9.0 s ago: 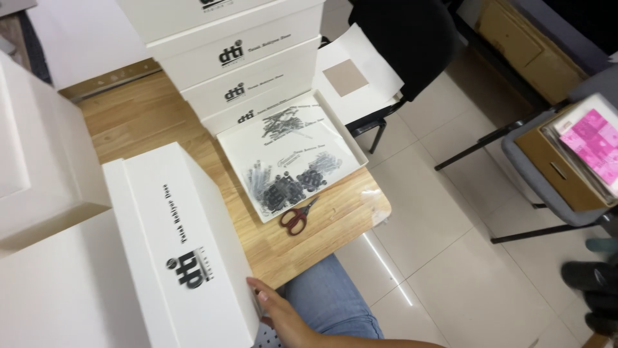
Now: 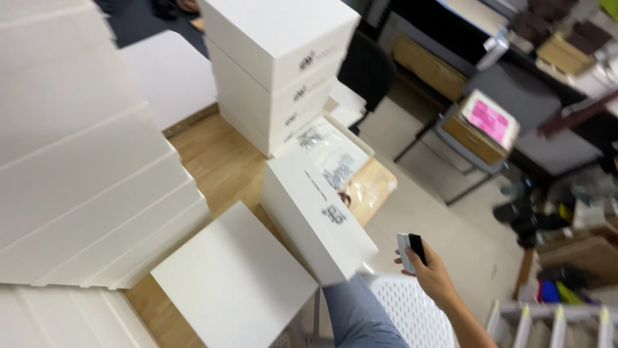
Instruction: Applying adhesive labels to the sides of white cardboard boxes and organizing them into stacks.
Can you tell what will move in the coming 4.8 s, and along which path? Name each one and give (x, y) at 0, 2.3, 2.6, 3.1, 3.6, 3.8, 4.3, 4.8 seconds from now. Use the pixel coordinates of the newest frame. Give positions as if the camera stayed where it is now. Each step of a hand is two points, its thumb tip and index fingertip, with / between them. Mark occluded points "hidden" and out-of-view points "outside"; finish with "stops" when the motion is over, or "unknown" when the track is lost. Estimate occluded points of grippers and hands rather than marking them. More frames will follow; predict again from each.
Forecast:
white cardboard box with dti logo: (317, 218) (324, 227) (326, 231) (321, 243) (319, 232) (318, 229) stops
black and white squeegee: (411, 251) (340, 197) (348, 203) (368, 204) (369, 237) (370, 238) stops
right hand: (408, 250)/(402, 244) (330, 201)/(321, 191) (337, 205)/(333, 199) (365, 206)/(358, 194) (365, 240)/(361, 244) (366, 241)/(362, 246) (364, 244)/(361, 245) (363, 246)/(360, 246)

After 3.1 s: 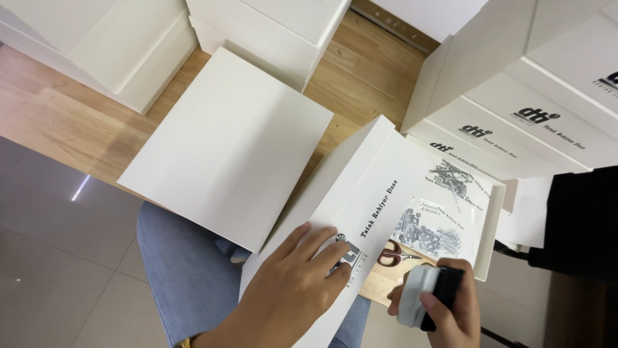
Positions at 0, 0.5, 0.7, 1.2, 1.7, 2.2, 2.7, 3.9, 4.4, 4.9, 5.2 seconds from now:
white cardboard box with dti logo: (328, 237) (345, 227) (349, 224) (348, 219) stops
black and white squeegee: (429, 298) (372, 319) (370, 322) (363, 324) (362, 323) (361, 323) (361, 325) (373, 328) (367, 323) stops
left hand: (337, 265)/(338, 271) (346, 261)/(345, 266) (348, 259)/(346, 264) (351, 253)/(346, 258) (350, 249)/(347, 255) stops
right hand: (423, 295)/(436, 273) (363, 313)/(354, 308) (362, 315)/(352, 312) (356, 314)/(352, 309) (351, 313)/(349, 308) (353, 317)/(346, 310) (350, 316)/(347, 313) (363, 320)/(356, 318) (354, 311)/(351, 310) stops

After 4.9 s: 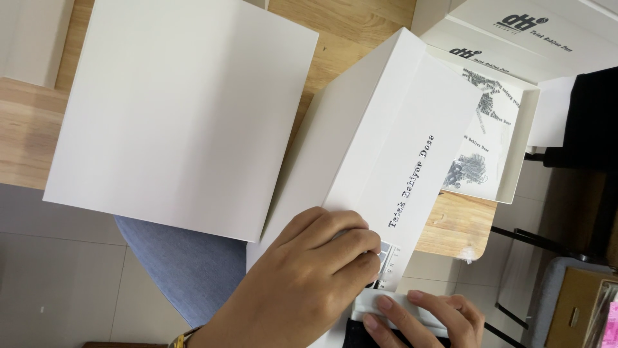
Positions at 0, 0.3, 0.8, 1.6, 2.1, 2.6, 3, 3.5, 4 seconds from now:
white cardboard box with dti logo: (359, 196) (359, 197) (356, 200) (368, 212) (367, 208) (366, 208) (367, 217) (377, 237) (373, 244)
black and white squeegee: (394, 321) (395, 322) (454, 324) (430, 318) (424, 316) (428, 320) (477, 307) (395, 226) (426, 253)
left hand: (370, 259)/(369, 264) (372, 260)/(369, 264) (371, 262)/(368, 264) (394, 268)/(391, 275) (391, 264)/(391, 272) (392, 264)/(392, 274) (391, 265)/(391, 274) (390, 274)/(389, 280) (385, 275)/(393, 272)
right hand: (377, 306)/(370, 314) (378, 305)/(371, 315) (433, 323)/(437, 307) (412, 316)/(432, 286) (406, 312)/(426, 287) (410, 313)/(430, 288) (469, 301)/(492, 281) (391, 231)/(398, 212) (433, 262)/(434, 234)

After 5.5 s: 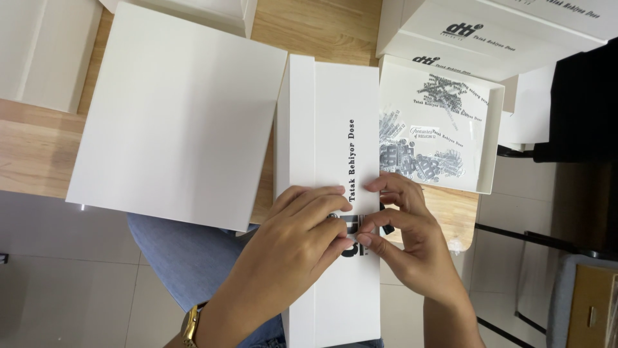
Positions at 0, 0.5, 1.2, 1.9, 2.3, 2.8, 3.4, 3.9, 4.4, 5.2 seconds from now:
left hand: (351, 236)/(340, 235) (351, 232)/(345, 235) (348, 237)/(350, 235) (346, 235)/(345, 236) (346, 233)/(345, 236) (344, 229)/(344, 236) (342, 225)/(342, 232) stops

